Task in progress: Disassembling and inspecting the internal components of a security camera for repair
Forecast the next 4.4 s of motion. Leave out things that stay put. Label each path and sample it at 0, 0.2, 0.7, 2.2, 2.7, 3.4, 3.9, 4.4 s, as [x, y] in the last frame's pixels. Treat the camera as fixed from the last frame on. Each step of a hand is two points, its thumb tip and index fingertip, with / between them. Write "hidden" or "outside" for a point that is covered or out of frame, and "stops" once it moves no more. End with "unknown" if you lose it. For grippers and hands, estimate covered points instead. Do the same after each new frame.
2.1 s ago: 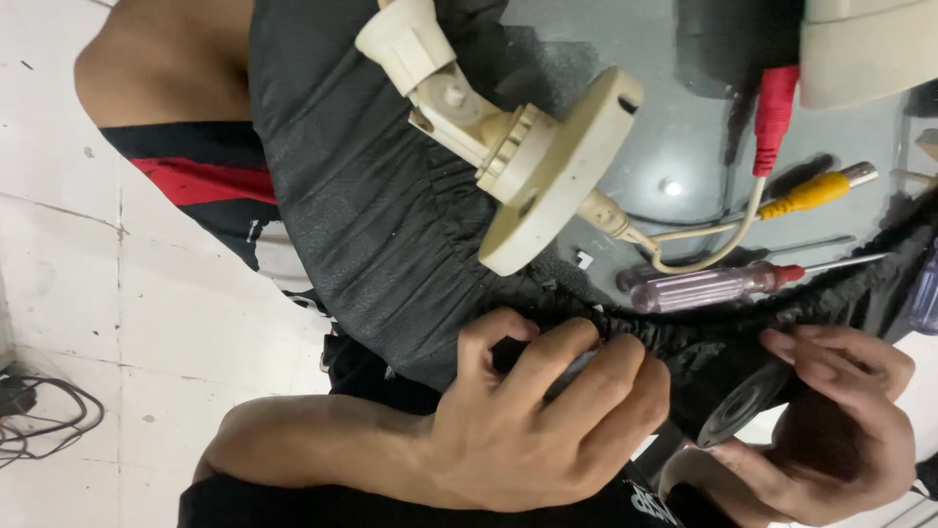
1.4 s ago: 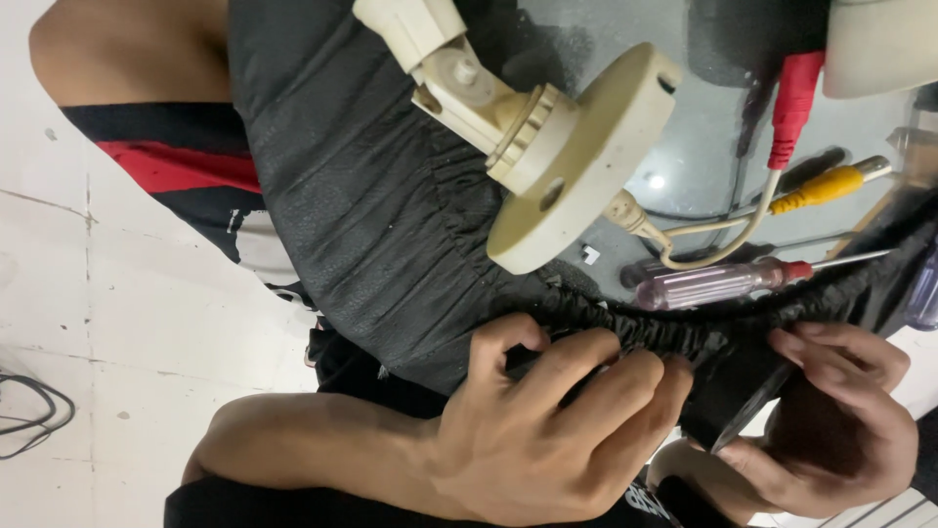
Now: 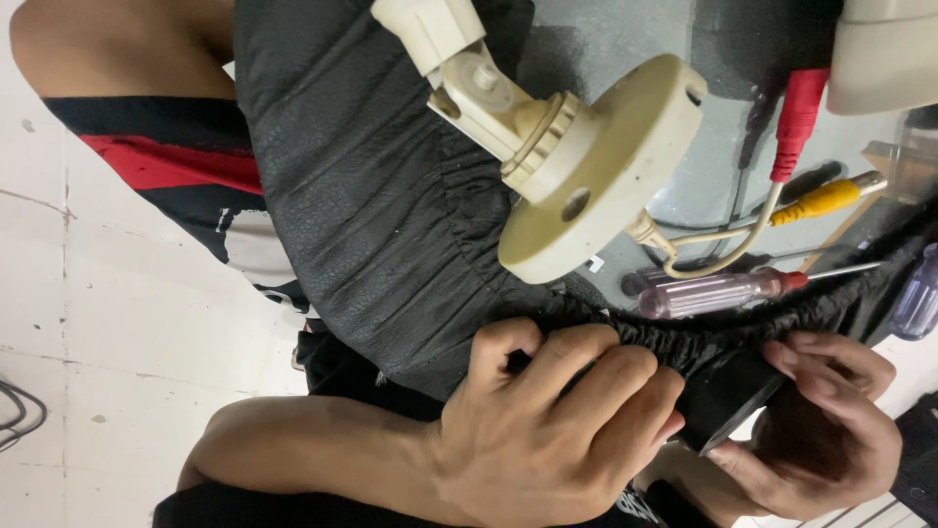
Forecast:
black round camera lens cover: [728, 399] [727, 399] [725, 399] [776, 421] [811, 439] [804, 437] [802, 440] [796, 444]
left hand: [678, 408]/[651, 386] [675, 403]/[654, 386] [675, 392]/[657, 382] [782, 459]/[743, 401] [804, 464]/[774, 411] [773, 452]/[762, 412] [766, 457]/[756, 421] [758, 466]/[757, 425]
right hand: [709, 448]/[818, 387] [706, 450]/[813, 387] [707, 450]/[810, 390] [708, 445]/[810, 382] [820, 462]/[840, 373] [839, 447]/[831, 386] [844, 451]/[834, 402] [817, 474]/[827, 422]

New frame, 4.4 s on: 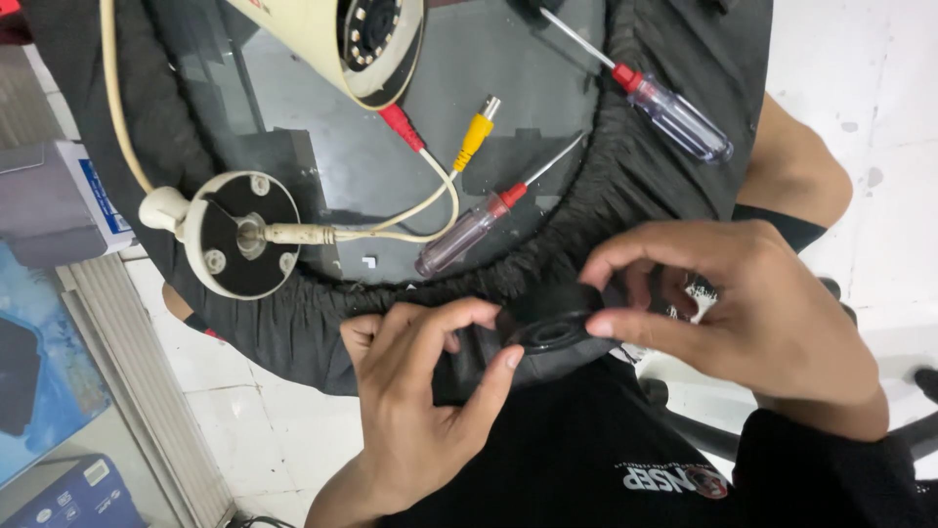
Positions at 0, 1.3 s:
left hand: [516, 349]/[492, 319] [495, 337]/[479, 308]

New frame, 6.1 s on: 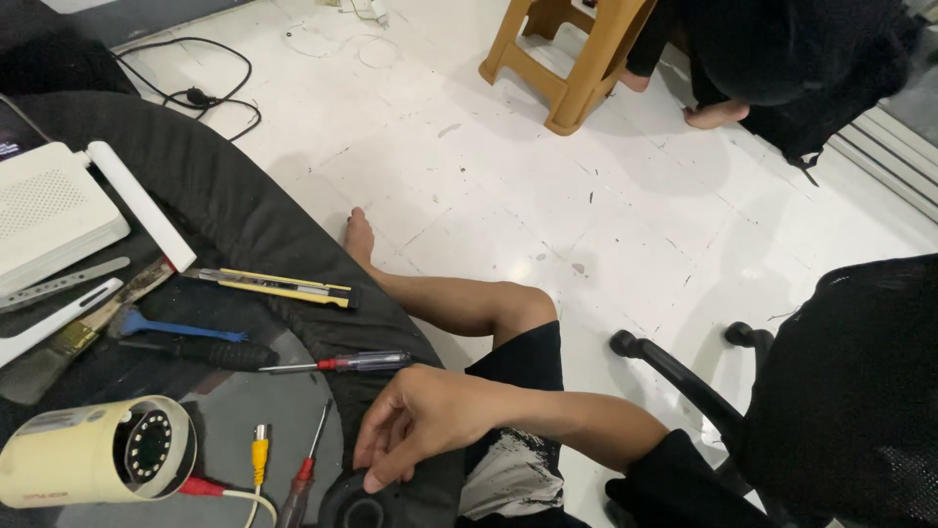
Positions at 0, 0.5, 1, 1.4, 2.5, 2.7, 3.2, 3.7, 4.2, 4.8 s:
black round camera lens cover: [361, 506] [360, 502] [350, 522] [349, 521] [335, 526] [330, 527] outside outside outside outside
right hand: [375, 485]/[357, 471] [375, 484]/[360, 469] [357, 499]/[352, 481] [358, 490]/[347, 474] [353, 494]/[341, 482] [356, 496]/[343, 480] [362, 510]/[345, 490] [363, 515]/[348, 495] [364, 517]/[330, 489] outside/[310, 511]

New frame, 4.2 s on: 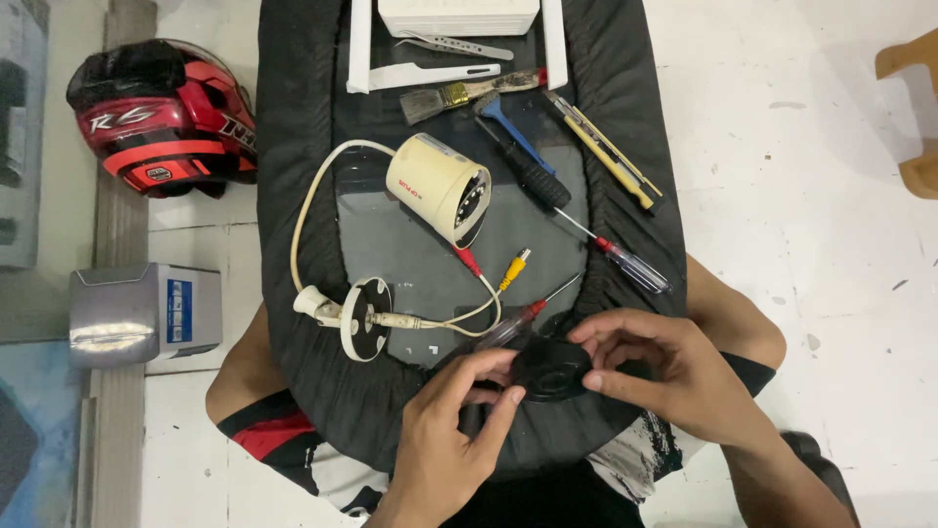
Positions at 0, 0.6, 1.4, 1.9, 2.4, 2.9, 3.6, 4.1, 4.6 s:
black round camera lens cover: [553, 370] [548, 375] [559, 332] [575, 85] [599, 31] [592, 52] stops
left hand: [515, 387]/[516, 359] [513, 393]/[512, 359] [498, 404]/[477, 342] [474, 409]/[471, 371] [478, 404]/[471, 365] [481, 406]/[471, 368] [485, 441]/[476, 395] [377, 219]/[455, 140] [410, 218]/[451, 143]
right hand: [585, 382]/[570, 340] [580, 382]/[554, 344] [597, 328]/[579, 291] [612, 81]/[606, 65] [629, 28]/[629, 31] [616, 46]/[618, 48] [646, 63]/[649, 48] [613, 260]/[628, 231] [630, 273]/[632, 253]

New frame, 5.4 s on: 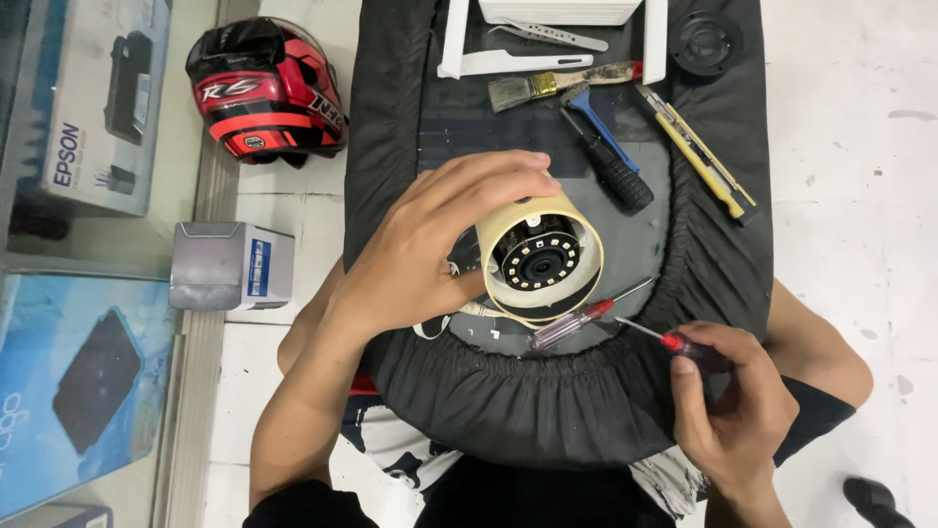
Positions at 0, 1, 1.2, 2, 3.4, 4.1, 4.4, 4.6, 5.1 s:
cream bullet security camera: [531, 246] [553, 265] [553, 265] [551, 264] [540, 259] [535, 258] [534, 258] [534, 258] [531, 266]
screwdriver with clear purple handle and red collar: [689, 351] [640, 365] [639, 368] [632, 357] [627, 327] [607, 310] [604, 286] [599, 280] [598, 271]
black LED ring board: [541, 261] [591, 294] [592, 294] [583, 292] [560, 271] [554, 267] [555, 269] [552, 269] [544, 274]
left hand: [532, 264]/[547, 187] [543, 263]/[579, 233] [538, 262]/[577, 231] [531, 272]/[573, 227] [519, 279]/[563, 209] [529, 291]/[565, 207] [523, 295]/[563, 209] [521, 303]/[562, 209] [506, 305]/[559, 214]
right hand: [688, 352]/[697, 337] [572, 318]/[612, 271] [574, 315]/[615, 271] [567, 314]/[611, 263] [556, 309]/[588, 239] [598, 301]/[545, 243] [600, 294]/[542, 242] [599, 297]/[535, 245] [596, 274]/[527, 236]

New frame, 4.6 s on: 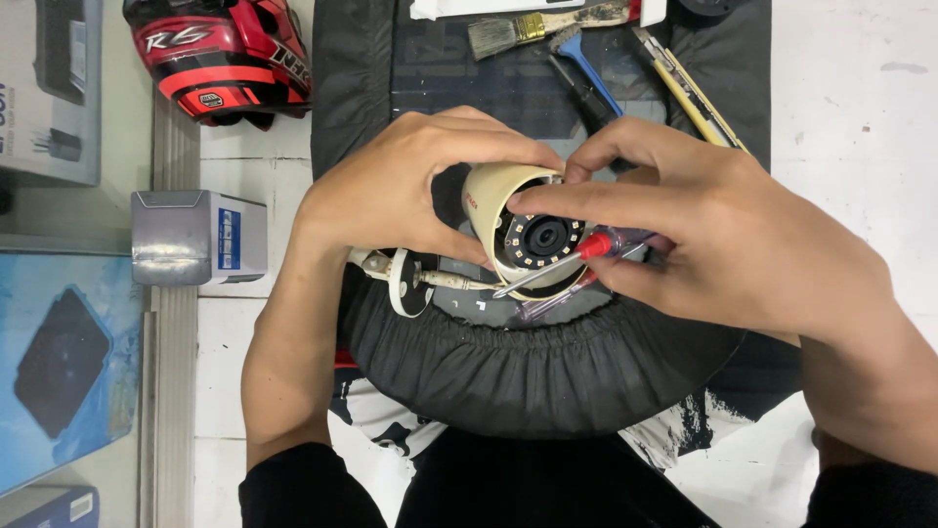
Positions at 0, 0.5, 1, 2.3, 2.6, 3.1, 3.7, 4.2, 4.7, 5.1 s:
cream bullet security camera: [523, 223] [520, 231] [513, 228] [505, 237] [511, 224] [511, 243] [515, 239] [523, 221] [526, 212] [521, 199]
screwdriver with clear purple handle and red collar: [595, 246] [595, 236] [584, 229] [636, 204] [638, 161] [656, 211] [668, 256] [669, 257] [674, 276] [655, 316]
black LED ring board: [544, 235] [535, 240] [520, 228] [565, 233] [573, 195] [570, 237] [576, 263] [577, 225] [583, 240] [582, 263]
left hand: [510, 273]/[555, 167] [494, 276]/[552, 173] [502, 272]/[547, 169] [512, 289]/[549, 169] [514, 281]/[547, 145] [517, 272]/[556, 178] [522, 263]/[557, 175] [518, 247]/[559, 154] [537, 235]/[563, 141] [530, 200]/[550, 138]
right hand: [596, 265]/[526, 209] [593, 239]/[518, 198] [567, 249]/[513, 175] [589, 268]/[569, 181] [591, 235]/[571, 142] [586, 271]/[587, 181] [589, 284]/[600, 214] [584, 271]/[607, 172] [583, 274]/[618, 191] [581, 272]/[627, 242]

